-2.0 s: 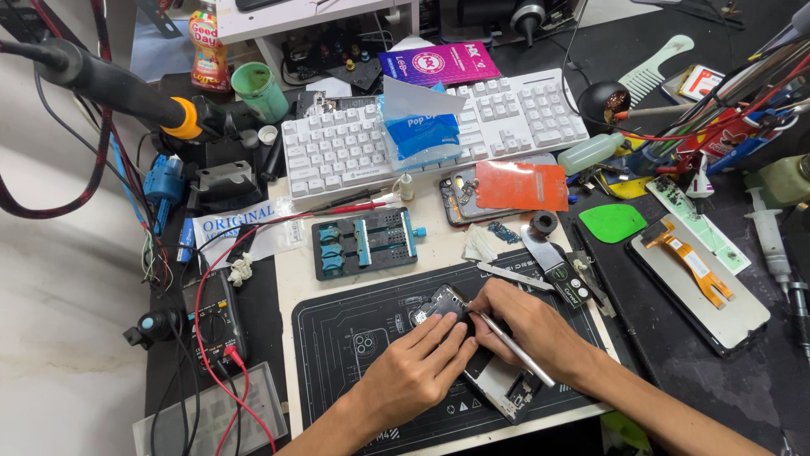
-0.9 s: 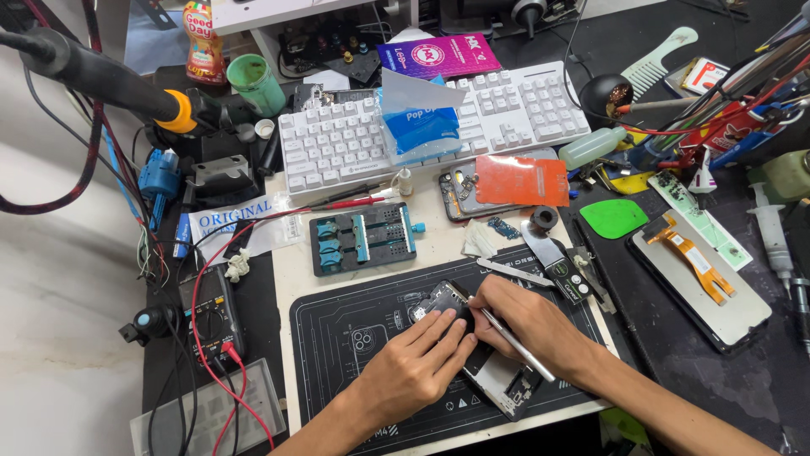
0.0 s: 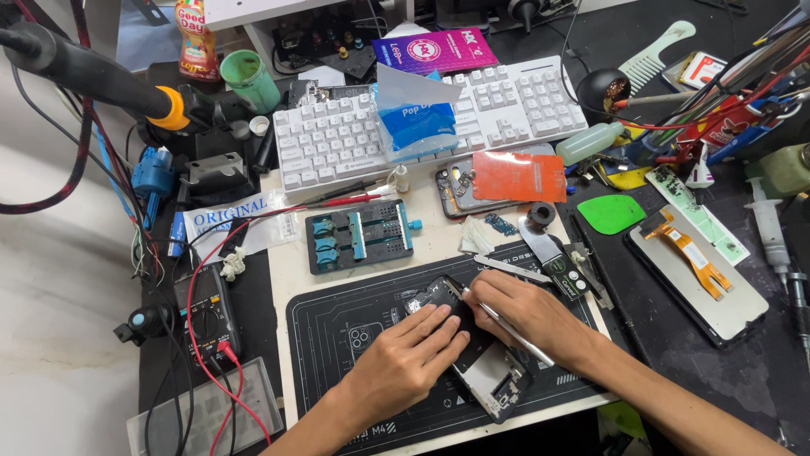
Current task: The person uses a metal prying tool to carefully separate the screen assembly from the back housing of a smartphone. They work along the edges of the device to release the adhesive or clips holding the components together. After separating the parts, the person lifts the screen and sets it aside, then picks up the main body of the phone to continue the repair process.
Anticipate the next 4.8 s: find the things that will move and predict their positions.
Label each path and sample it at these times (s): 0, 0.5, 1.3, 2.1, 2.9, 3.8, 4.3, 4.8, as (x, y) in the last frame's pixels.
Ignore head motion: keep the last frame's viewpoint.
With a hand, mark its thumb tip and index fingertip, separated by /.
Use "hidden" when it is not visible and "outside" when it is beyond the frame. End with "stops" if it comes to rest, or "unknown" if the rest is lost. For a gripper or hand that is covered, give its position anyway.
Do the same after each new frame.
black smartphone frame: (471, 347) (468, 348) (491, 371) (491, 373) (473, 375) (481, 371) stops
silver metal prying tool: (505, 326) (513, 326) (545, 348) (537, 360) (545, 346) (536, 353) stops
left hand: (439, 356)/(460, 333) (433, 356)/(459, 334) (459, 377)/(481, 354) (458, 377)/(484, 356) (432, 362)/(467, 356) (442, 366)/(474, 358) (446, 366)/(474, 357) (453, 372)/(479, 356)
right hand: (473, 318)/(478, 303) (475, 311)/(478, 296) (500, 328)/(503, 313) (495, 336)/(506, 326) (499, 330)/(500, 314) (500, 332)/(510, 318) stops

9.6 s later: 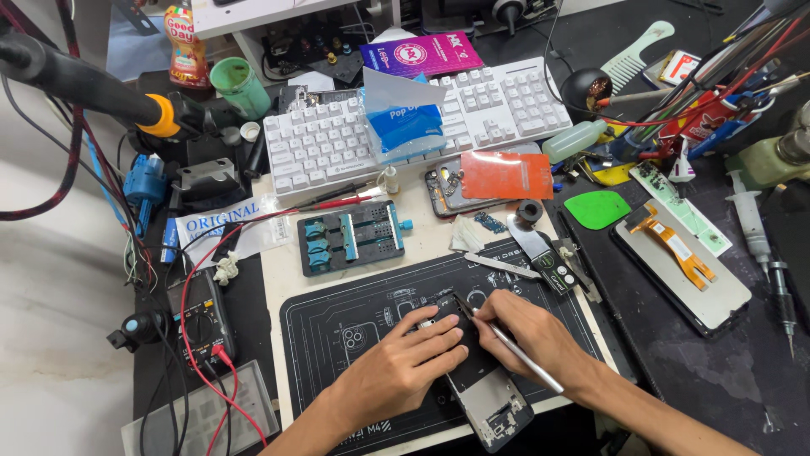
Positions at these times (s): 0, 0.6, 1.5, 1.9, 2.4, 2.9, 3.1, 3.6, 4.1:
black smartphone frame: (473, 371) (473, 372) (470, 374) (469, 373) (447, 370) (441, 368) stops

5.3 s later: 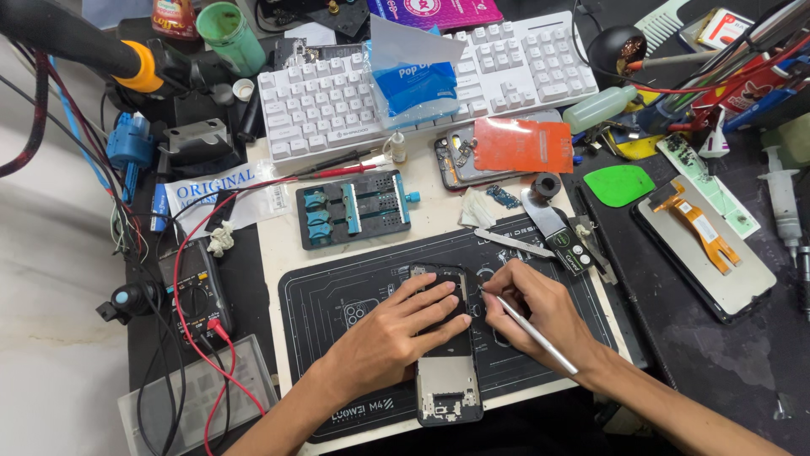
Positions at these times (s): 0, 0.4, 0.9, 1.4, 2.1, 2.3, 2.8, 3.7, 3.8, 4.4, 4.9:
black smartphone frame: (445, 346) (422, 333) (411, 325) (420, 327) (437, 333) (436, 335) (442, 352) (449, 318) (454, 308) (447, 306) (453, 308)
silver metal prying tool: (530, 329) (526, 324) (527, 316) (525, 324) (524, 326) (524, 325) (533, 307) (561, 275) (562, 278) (585, 322) (567, 342)
left hand: (437, 356)/(469, 321) (414, 340)/(454, 318) (420, 334)/(446, 309) (422, 339)/(448, 307) (426, 336)/(461, 310) (429, 333)/(460, 312) (440, 342)/(470, 330) (418, 283)/(428, 242) (459, 313)/(445, 243) (466, 348)/(440, 249) (484, 337)/(439, 253)
right hand: (485, 304)/(493, 293) (487, 311)/(489, 290) (482, 301)/(486, 288) (480, 309)/(485, 293) (487, 308)/(487, 291) (487, 308)/(489, 290) (480, 297)/(486, 272) (513, 257)/(507, 269) (515, 255)/(507, 267) (548, 282)/(534, 266) (526, 318)/(533, 303)

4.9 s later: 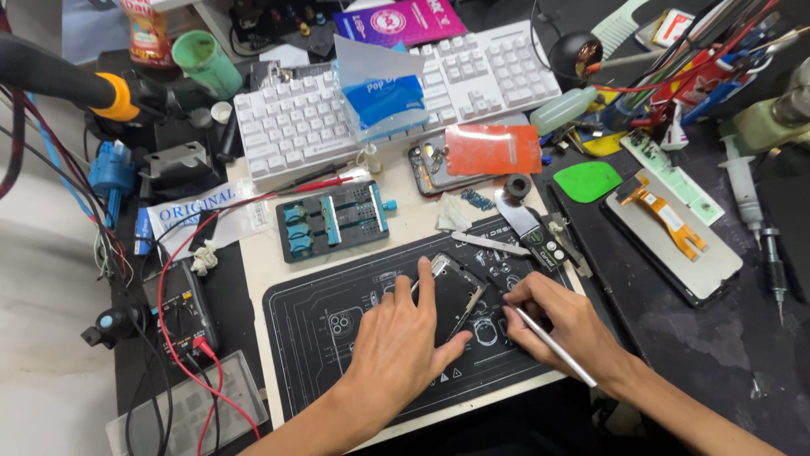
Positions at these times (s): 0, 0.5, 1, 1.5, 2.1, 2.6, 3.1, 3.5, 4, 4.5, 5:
silver metal prying tool: (548, 339) (550, 348) (543, 364) (546, 348) (544, 349) (551, 353) (550, 354) (551, 357) (541, 355) stops
right hand: (507, 318)/(514, 303) (504, 321)/(516, 308) (507, 335)/(520, 326) (516, 323)/(516, 306) (511, 328)/(521, 312) (511, 328)/(520, 313) (503, 327)/(513, 313) stops

